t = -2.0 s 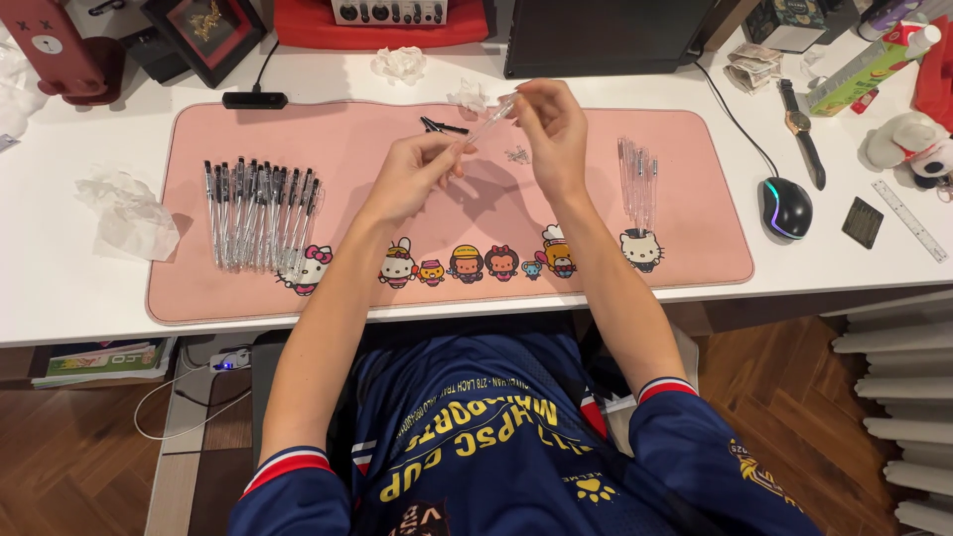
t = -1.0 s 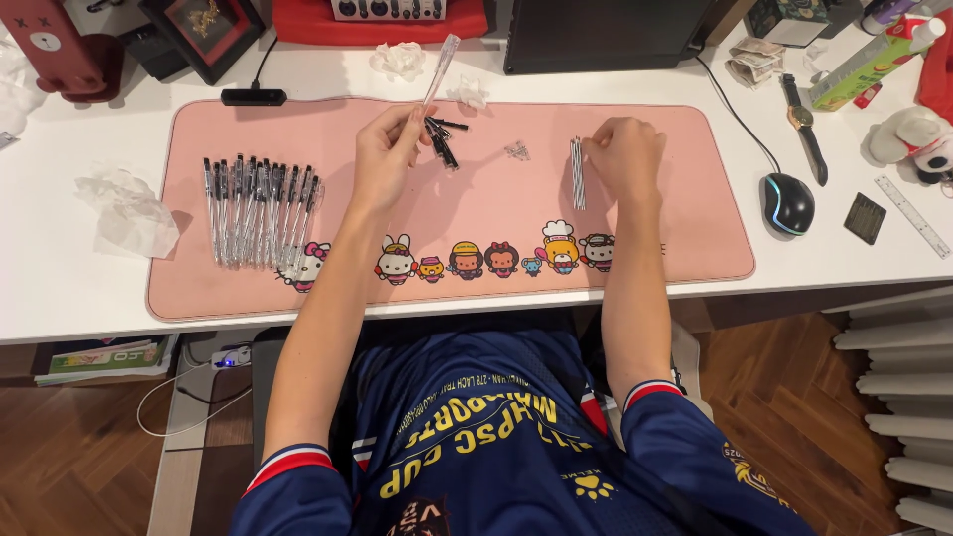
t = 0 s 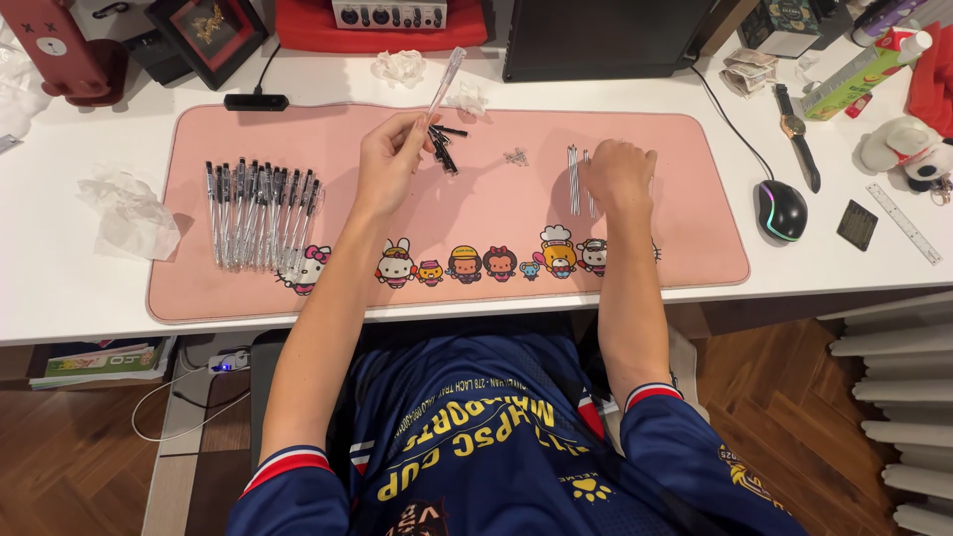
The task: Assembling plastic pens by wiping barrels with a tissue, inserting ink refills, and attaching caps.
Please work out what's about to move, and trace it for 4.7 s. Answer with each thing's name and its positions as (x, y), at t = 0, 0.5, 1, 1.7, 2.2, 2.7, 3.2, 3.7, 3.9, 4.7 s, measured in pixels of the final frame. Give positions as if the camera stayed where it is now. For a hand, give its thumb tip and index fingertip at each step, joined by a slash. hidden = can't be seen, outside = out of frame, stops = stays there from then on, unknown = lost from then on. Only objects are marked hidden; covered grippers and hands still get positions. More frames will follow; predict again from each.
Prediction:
clear plastic pen barrel: (442, 92) (441, 92) (470, 172) (464, 220) stops
thin ink refill: (587, 167) (595, 140) (606, 105) (597, 105) (591, 97) (548, 119) (530, 125) (521, 130) (520, 132) (537, 122)
small crumpled white tissue: (469, 100) (469, 100) (469, 100) (469, 100) (489, 110) (508, 119) (504, 145) (505, 163) (504, 167) (513, 149)
left hand: (425, 119)/(436, 115) (425, 120)/(437, 114) (452, 181)/(457, 186) (446, 190)/(443, 179) (460, 112)/(475, 110) (512, 121)/(517, 117) (490, 140)/(500, 109) (510, 161)/(506, 146) (512, 164)/(505, 157) (515, 158)/(521, 149)
right hand: (591, 168)/(598, 175) (602, 148)/(605, 155) (614, 100)/(613, 108) (604, 91)/(600, 100) (592, 91)/(589, 93) (548, 111)/(548, 121) (524, 117)/(524, 125) (522, 124)/(523, 130) (521, 123)/(521, 129) (541, 111)/(537, 117)

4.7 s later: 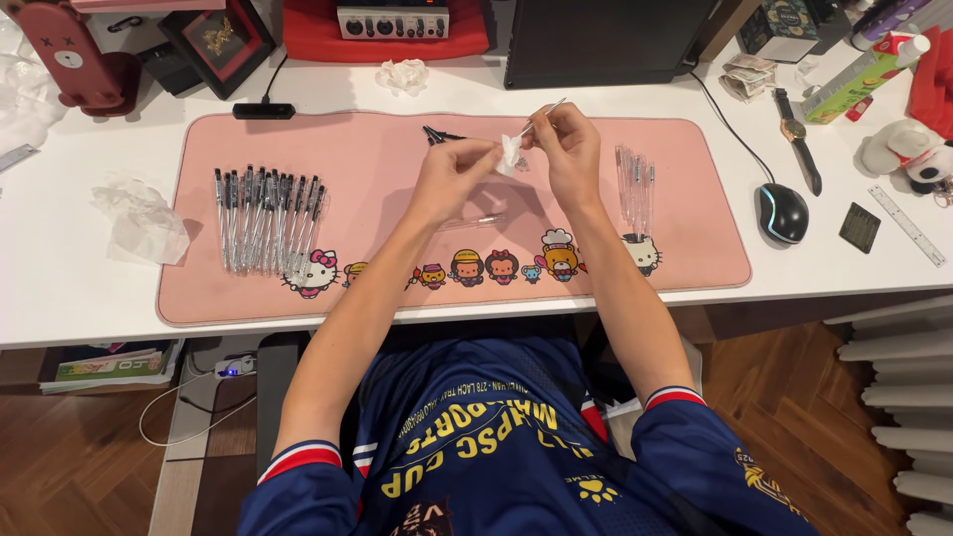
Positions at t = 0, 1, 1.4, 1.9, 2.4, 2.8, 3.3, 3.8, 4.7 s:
thin ink refill: (533, 125) (575, 110) (522, 127) (509, 135) (507, 138) (523, 127) (506, 137) (491, 146) (485, 157)
small crumpled white tissue: (509, 152) (485, 132) (482, 130) (496, 146) (495, 149) (501, 150) (475, 130) (478, 128) (410, 104)
left hand: (511, 160)/(518, 152) (479, 135)/(485, 129) (476, 133)/(477, 120) (491, 153)/(489, 138) (494, 161)/(496, 152) (495, 163)/(497, 155) (474, 141)/(473, 132) (475, 141)/(472, 127) (406, 106)/(399, 97)
right hand: (538, 115)/(534, 120) (580, 94)/(571, 108) (525, 122)/(506, 129) (511, 131)/(504, 136) (508, 134)/(500, 143) (524, 122)/(513, 128) (535, 113)/(526, 125) (500, 148)/(493, 135) (488, 158)/(491, 151)

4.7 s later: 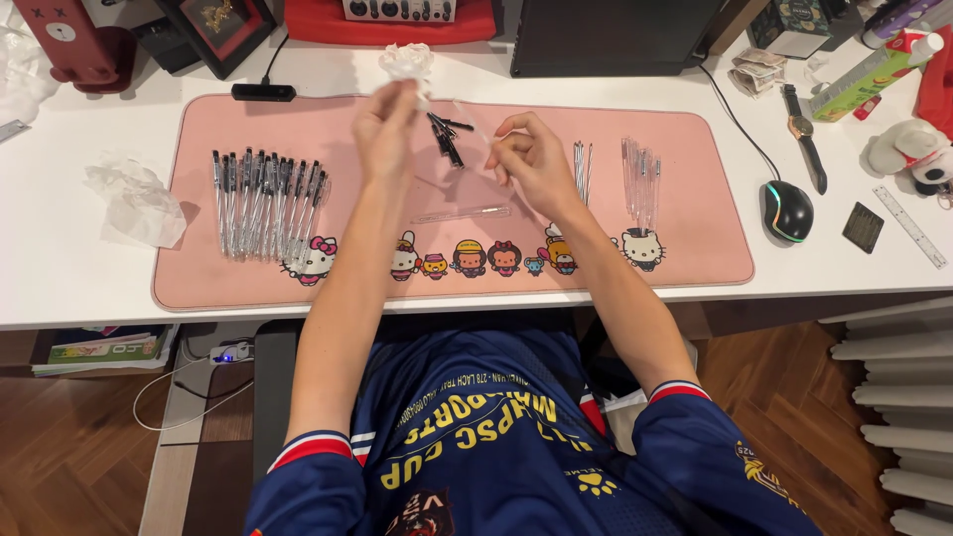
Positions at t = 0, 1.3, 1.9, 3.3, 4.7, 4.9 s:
clear plastic pen barrel: (462, 213) (471, 206) (466, 132) (481, 151) stops
thin ink refill: (493, 144) (553, 114) (568, 108) (559, 109) (550, 108) (550, 110)
small crumpled white tissue: (417, 86) (376, 60) stops
left hand: (413, 89)/(406, 79) (458, 212)/(451, 207) (457, 142)/(452, 145) (467, 162)/(467, 162) stops
right hand: (495, 145)/(498, 138) (565, 99)/(553, 100) (581, 93)/(612, 52) (584, 92)/(610, 77) (579, 96)/(601, 85) (575, 97)/(597, 85)

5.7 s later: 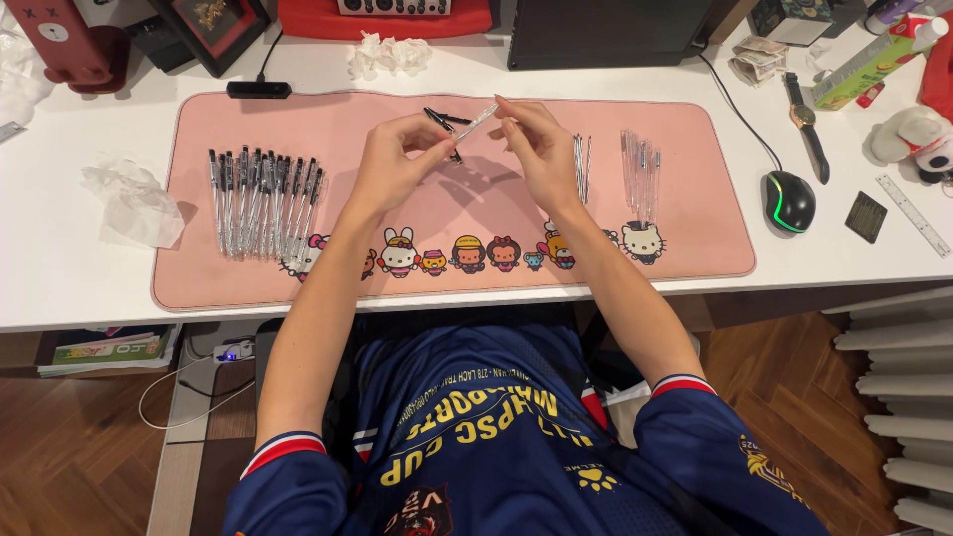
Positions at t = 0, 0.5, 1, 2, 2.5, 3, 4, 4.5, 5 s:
clear plastic pen barrel: (463, 131) (466, 138) (467, 143) (418, 118) (442, 155) (433, 194) (459, 184) stops
thin ink refill: (472, 125) (471, 133) (470, 140) (419, 118) (444, 155) (437, 194) (460, 185) stops
small crumpled white tissue: (368, 57) (368, 57) (368, 57) (368, 57) (368, 57) (368, 57) (393, 35) (472, 97) (472, 102)
black pen cap: (454, 119) (454, 119) (454, 119) (454, 119) (454, 117) (488, 99) (490, 84) (475, 82) (457, 91)
left hand: (453, 143)/(451, 144) (458, 152)/(455, 148) (461, 156)/(458, 151) (433, 124)/(432, 122) (452, 163)/(459, 165) (445, 196)/(446, 196) (394, 39)/(389, 35) (464, 94)/(465, 85) (467, 106)/(464, 99)
right hand: (506, 122)/(496, 100) (499, 126)/(492, 105) (497, 127)/(496, 113) (481, 134)/(476, 124) (485, 122)/(479, 128) (513, 108)/(513, 111) (508, 97)/(506, 90) (492, 101)/(491, 100) (475, 115)/(477, 118)

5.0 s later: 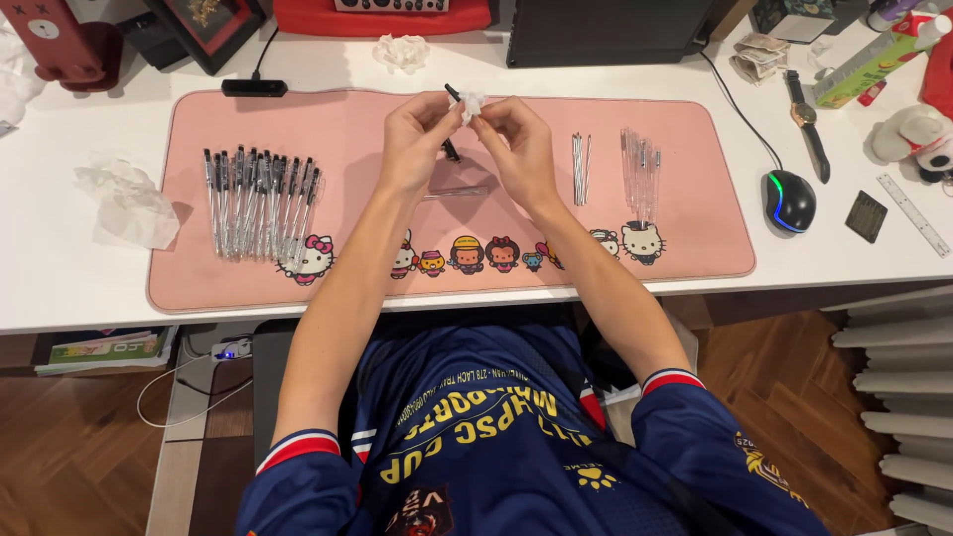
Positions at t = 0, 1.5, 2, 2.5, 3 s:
small crumpled white tissue: (471, 106) (489, 132) stops
black pen cap: (456, 95) (484, 121) stops
left hand: (466, 109)/(463, 102) (480, 129)/(484, 127) (492, 133)/(485, 131) (484, 131)/(479, 136) (483, 130)/(477, 137)
right hand: (473, 119)/(476, 121) (496, 106)/(494, 115) (495, 107)/(499, 118) (495, 107)/(493, 116) (494, 110)/(484, 108)

